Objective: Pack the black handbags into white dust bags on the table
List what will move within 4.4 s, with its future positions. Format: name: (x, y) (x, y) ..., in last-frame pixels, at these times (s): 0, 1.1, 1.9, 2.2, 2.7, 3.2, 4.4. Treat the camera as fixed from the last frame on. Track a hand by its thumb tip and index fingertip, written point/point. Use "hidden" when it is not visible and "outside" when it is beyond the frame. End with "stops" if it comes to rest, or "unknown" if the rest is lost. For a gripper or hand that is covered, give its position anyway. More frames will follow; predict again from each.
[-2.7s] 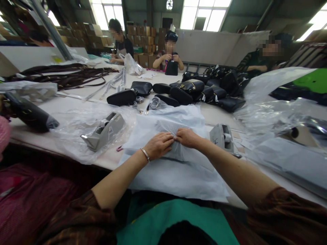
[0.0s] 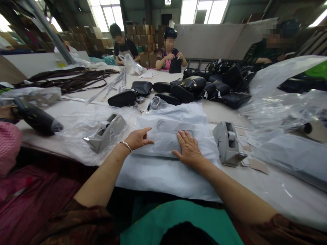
left hand: (153, 141)/(151, 129) (176, 147)/(180, 136) (177, 149)/(178, 136) (176, 148)/(178, 136) (176, 147)/(178, 136) (167, 144)/(170, 133) (167, 138)/(171, 129)
right hand: (174, 151)/(176, 134) (184, 146)/(191, 135) (200, 127)/(204, 124) (202, 128)/(205, 124) (214, 125)/(218, 121) (168, 142)/(171, 128) (175, 136)/(174, 127)

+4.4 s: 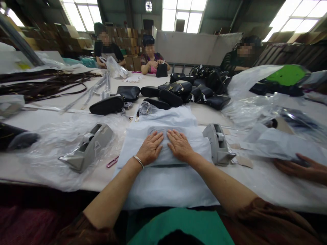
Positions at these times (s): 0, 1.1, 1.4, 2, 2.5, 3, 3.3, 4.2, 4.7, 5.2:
piece of clear tape: hidden hidden hidden (230, 162) (179, 141) (175, 137) (174, 137) (176, 137) (175, 135) (163, 139)
right hand: (169, 143)/(167, 134) (230, 147)/(230, 149) (232, 148)/(231, 148) (231, 163)/(232, 167) (184, 153)/(178, 141) (178, 141)/(175, 138) (176, 141)/(174, 138) (175, 138)/(184, 130) (176, 143)/(176, 135) (164, 150)/(164, 140)

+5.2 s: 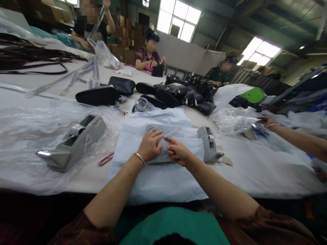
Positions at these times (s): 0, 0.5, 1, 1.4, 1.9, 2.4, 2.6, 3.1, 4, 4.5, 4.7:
piece of clear tape: (164, 137) (162, 137) (167, 131) (162, 139) (161, 136) (162, 137) (165, 134) hidden hidden hidden hidden
left hand: (160, 143)/(164, 135) (162, 142)/(164, 136) (162, 143)/(164, 135) (161, 142)/(164, 135) (155, 140)/(161, 134) (156, 141)/(163, 142) (156, 142)/(163, 142) (156, 141)/(163, 142) (154, 137)/(157, 132) (158, 137)/(161, 130) (178, 149)/(179, 139)
right hand: (166, 148)/(164, 138) (165, 150)/(162, 138) (169, 145)/(167, 131) (168, 150)/(160, 140) (166, 148)/(161, 138) (165, 150)/(161, 138) (169, 146)/(166, 132) (166, 142)/(164, 134) (161, 148)/(160, 134) (161, 150)/(159, 135) (163, 149)/(158, 139)

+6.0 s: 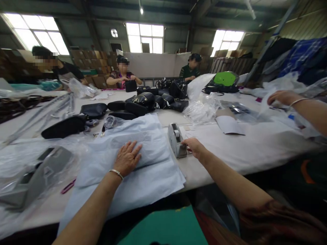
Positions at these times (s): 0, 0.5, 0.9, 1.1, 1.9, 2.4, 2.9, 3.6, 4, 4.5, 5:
piece of clear tape: hidden (185, 148) (187, 152) (156, 148) (139, 144) (145, 138) hidden hidden hidden hidden hidden
left hand: (139, 154)/(141, 145) (140, 154)/(141, 145) (140, 155)/(141, 146) (140, 155)/(141, 146) (141, 156)/(141, 146) (141, 156)/(141, 147) (141, 156)/(141, 148) (138, 157)/(139, 148) (128, 152)/(126, 142) (124, 145)/(124, 139) (119, 136)/(120, 141)
right hand: (182, 142)/(183, 142) (184, 149)/(185, 151) (182, 154)/(184, 157) (161, 159)/(157, 149) (143, 153)/(139, 144) (148, 144)/(146, 134) (141, 145)/(140, 139) (136, 151)/(134, 143) (137, 152)/(136, 143) (139, 150)/(140, 141) (136, 160)/(133, 164)

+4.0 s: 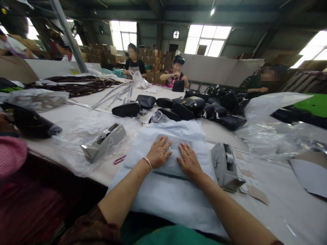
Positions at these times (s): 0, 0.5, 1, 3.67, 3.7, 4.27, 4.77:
handbag wrapped in white dust bag: (171, 155) (171, 153) (170, 154) (281, 176) stops
left hand: (171, 152)/(171, 142) (171, 145)/(170, 138) (166, 133)/(164, 137) (170, 142)/(170, 139) (169, 143)/(169, 139) (170, 137)/(170, 133) (166, 138)/(168, 133)
right hand: (178, 157)/(179, 146) (187, 158)/(187, 148) (179, 166)/(174, 168) unknown

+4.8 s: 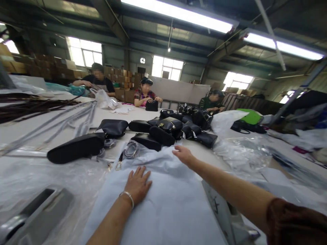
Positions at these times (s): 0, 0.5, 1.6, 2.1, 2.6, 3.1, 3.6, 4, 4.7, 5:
black handbag with gold zipper: (170, 126) hidden (109, 131) stops
black handbag with gold zipper: (191, 131) (191, 131) hidden (182, 131) (186, 117) (171, 191) (140, 200) (134, 208) (152, 199) (152, 202)
left hand: (150, 182)/(150, 172) (150, 183)/(150, 174) (147, 182)/(149, 173) (147, 183)/(149, 174) (148, 180)/(149, 171) (158, 183)/(153, 149) (122, 204)/(119, 181) (104, 217)/(94, 190) (135, 217)/(123, 183) (143, 207)/(143, 185)

